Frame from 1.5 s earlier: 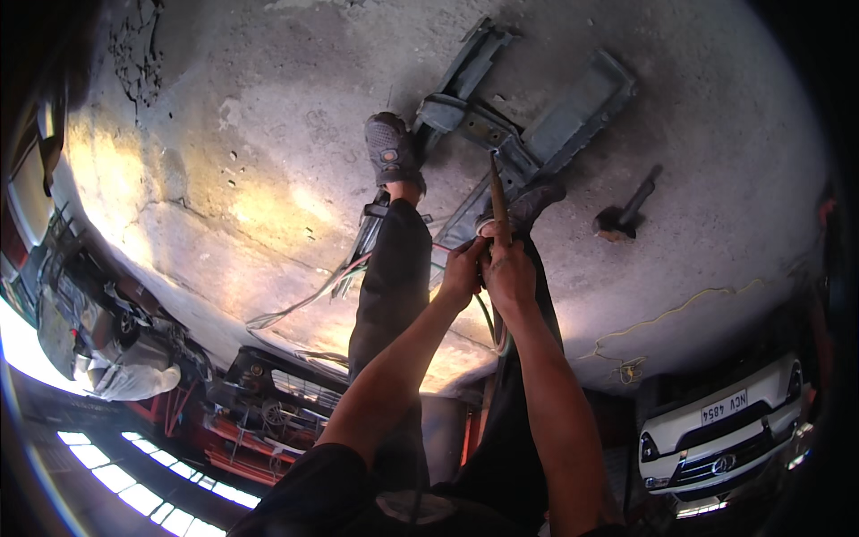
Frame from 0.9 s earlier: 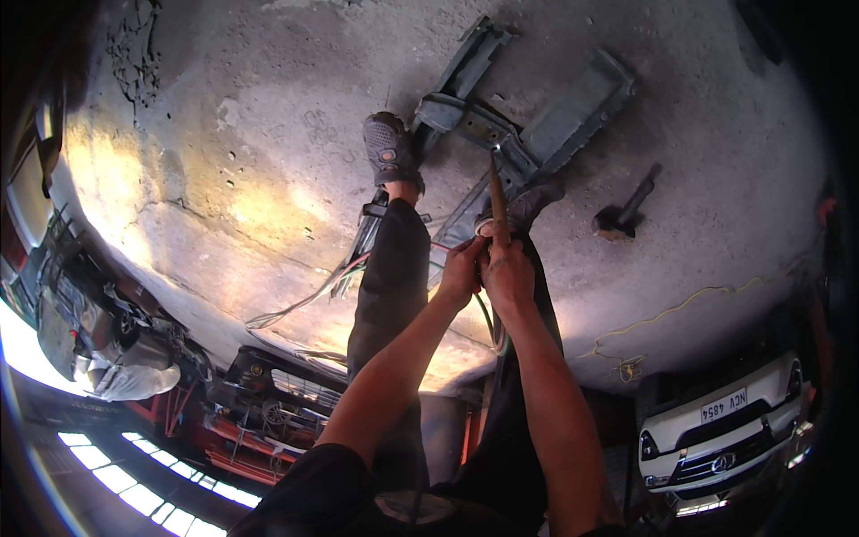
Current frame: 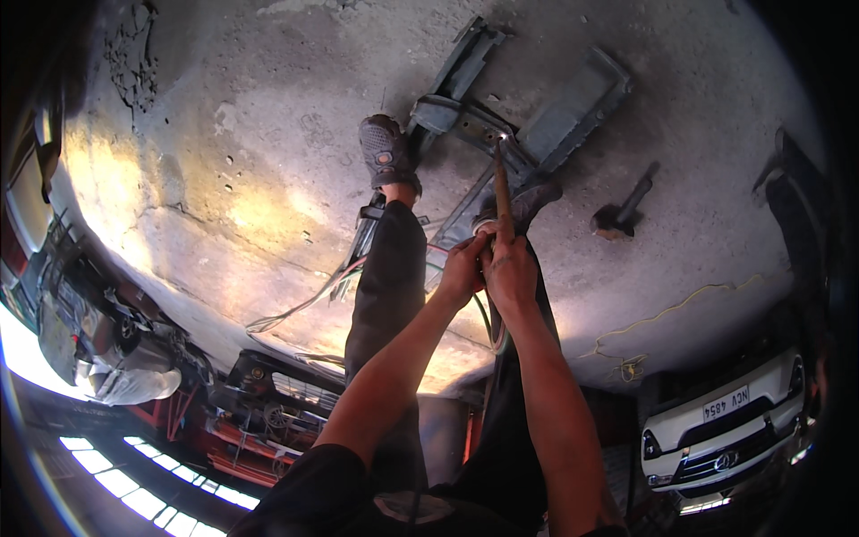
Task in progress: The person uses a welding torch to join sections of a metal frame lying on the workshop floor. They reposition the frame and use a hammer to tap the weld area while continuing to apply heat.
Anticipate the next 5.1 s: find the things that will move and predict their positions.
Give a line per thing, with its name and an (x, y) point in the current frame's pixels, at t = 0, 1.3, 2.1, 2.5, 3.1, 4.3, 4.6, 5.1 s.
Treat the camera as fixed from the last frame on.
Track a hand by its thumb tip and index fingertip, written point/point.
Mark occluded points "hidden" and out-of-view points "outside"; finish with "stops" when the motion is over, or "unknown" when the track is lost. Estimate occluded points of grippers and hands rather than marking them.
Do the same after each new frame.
brass welding torch: (505, 208) (509, 205) (510, 206) (513, 199) (516, 197) (510, 187) stops
red and green gas hoses: (493, 342) (496, 343) (500, 346) (502, 343) (518, 344) (501, 326) (500, 331) (497, 332)
left hand: (480, 233)/(493, 246) (505, 265)/(500, 255) (510, 265)/(500, 254) (510, 268)/(506, 259) (500, 343)/(508, 337) (518, 309)/(514, 313) (508, 312)/(509, 316) (509, 310)/(509, 313)
right hand: (486, 248)/(506, 218) (491, 247)/(511, 212) (494, 243)/(509, 216) (496, 232)/(515, 194) (507, 227)/(524, 158) (489, 225)/(510, 199) stops

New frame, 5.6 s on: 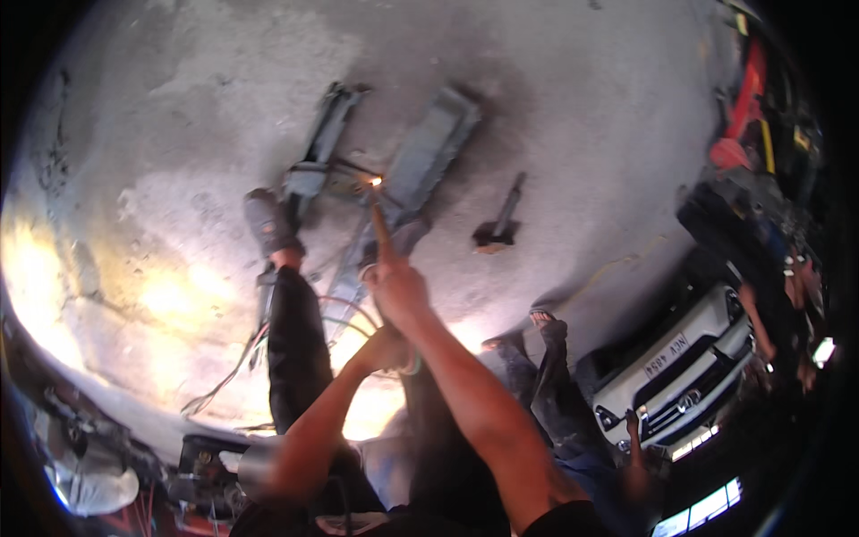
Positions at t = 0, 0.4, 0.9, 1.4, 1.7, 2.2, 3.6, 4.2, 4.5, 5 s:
brass welding torch: (384, 244) (370, 243) (370, 248) (366, 253) (367, 254) (370, 253) (360, 260) stops
left hand: (406, 342)/(406, 351) (404, 342)/(405, 340) (403, 334)/(401, 337) (400, 337)/(403, 337) (403, 336)/(397, 343) (382, 310)/(385, 307) (369, 306)/(375, 302) (380, 316)/(378, 304) (385, 318)/(379, 306) (368, 302)/(378, 299)
right hand: (369, 274)/(379, 230) (372, 275)/(372, 221) (362, 281)/(372, 252) (372, 284)/(367, 235) (371, 285)/(366, 228) (363, 289)/(370, 256) (360, 294)/(361, 279) (354, 293)/(359, 266) (354, 294)/(358, 273) (360, 297)/(359, 279)

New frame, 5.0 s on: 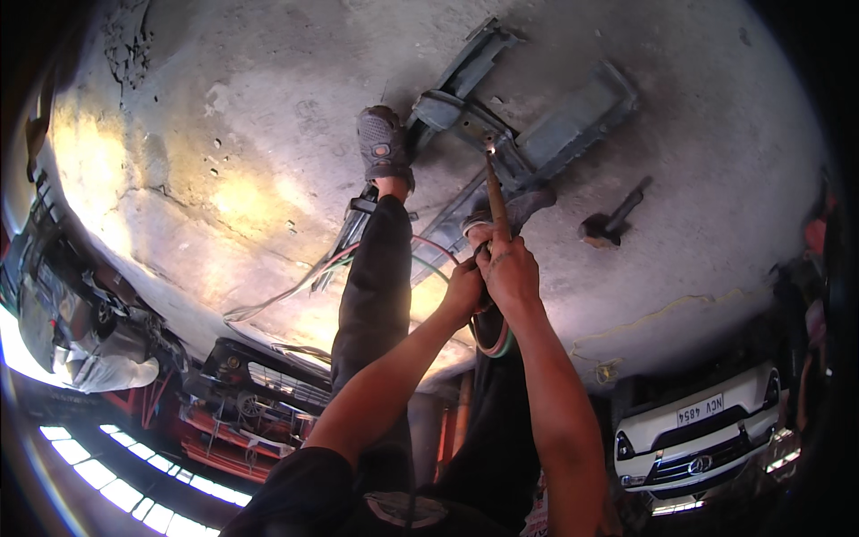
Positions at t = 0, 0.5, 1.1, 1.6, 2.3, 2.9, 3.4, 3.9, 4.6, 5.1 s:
brass welding torch: (499, 216) (502, 215) (509, 213) (518, 211) (499, 208) stops
left hand: (488, 261)/(497, 261) (490, 264)/(496, 258) (484, 271)/(490, 264) (432, 278)/(447, 261) (473, 247)/(480, 248) (487, 247)/(493, 248) (489, 250)/(493, 249) (492, 269)/(491, 256) (493, 257)/(495, 253) (483, 251)/(494, 250)
right hand: (487, 253)/(491, 235) (485, 251)/(501, 219) (491, 249)/(501, 230) (492, 244)/(513, 211) (487, 246)/(500, 219) (503, 249)/(508, 220) (500, 248)/(503, 225) (485, 244)/(509, 211) (486, 247)/(507, 217) (481, 243)/(503, 213)

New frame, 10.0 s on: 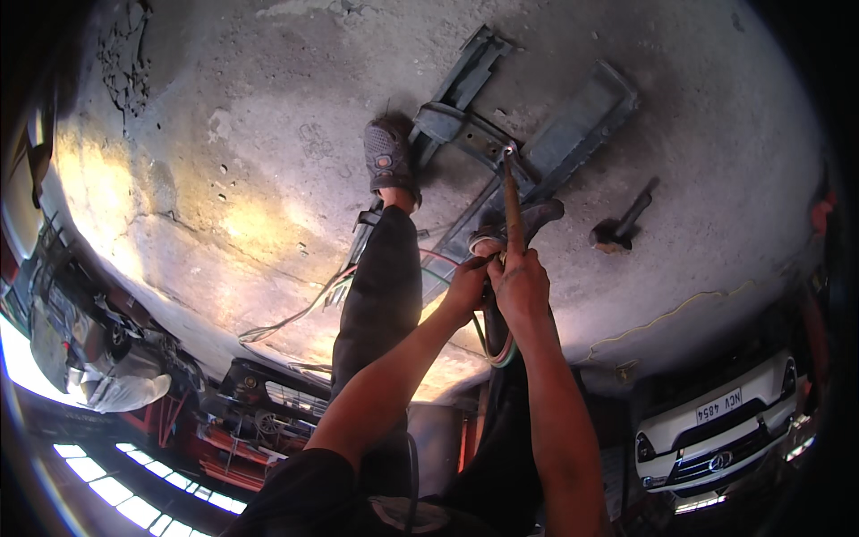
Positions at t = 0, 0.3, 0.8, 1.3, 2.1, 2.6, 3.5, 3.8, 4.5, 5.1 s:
left hand: (498, 284)/(497, 270) (500, 278)/(498, 269) (486, 267)/(494, 266) (486, 265)/(492, 262) (484, 265)/(492, 264) (485, 265)/(492, 264) (496, 278)/(496, 269) (497, 276)/(496, 268) (504, 283)/(500, 268) (498, 271)/(501, 267)
right hand: (497, 262)/(517, 229) (492, 263)/(507, 238) (486, 271)/(506, 234) (487, 269)/(496, 248) (485, 271)/(504, 237) (485, 270)/(504, 236) (488, 269)/(507, 236) (487, 267)/(510, 232) (494, 262)/(517, 224) (492, 265)/(510, 235)

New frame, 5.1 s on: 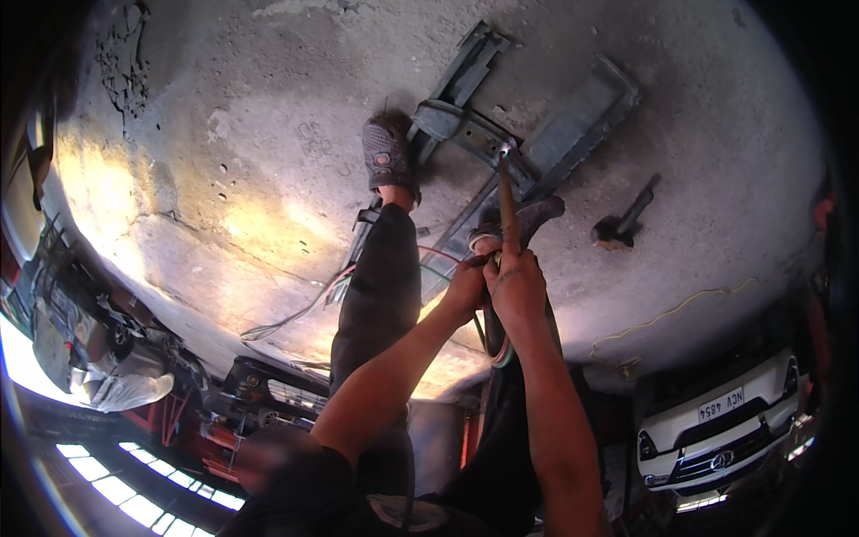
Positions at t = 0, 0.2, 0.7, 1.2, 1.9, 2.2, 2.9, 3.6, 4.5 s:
right hand: (491, 263)/(510, 233) (491, 263)/(505, 239) (490, 264)/(499, 241) (487, 262)/(505, 224) (498, 251)/(516, 215) (498, 251)/(514, 216) (497, 258)/(509, 223) stops

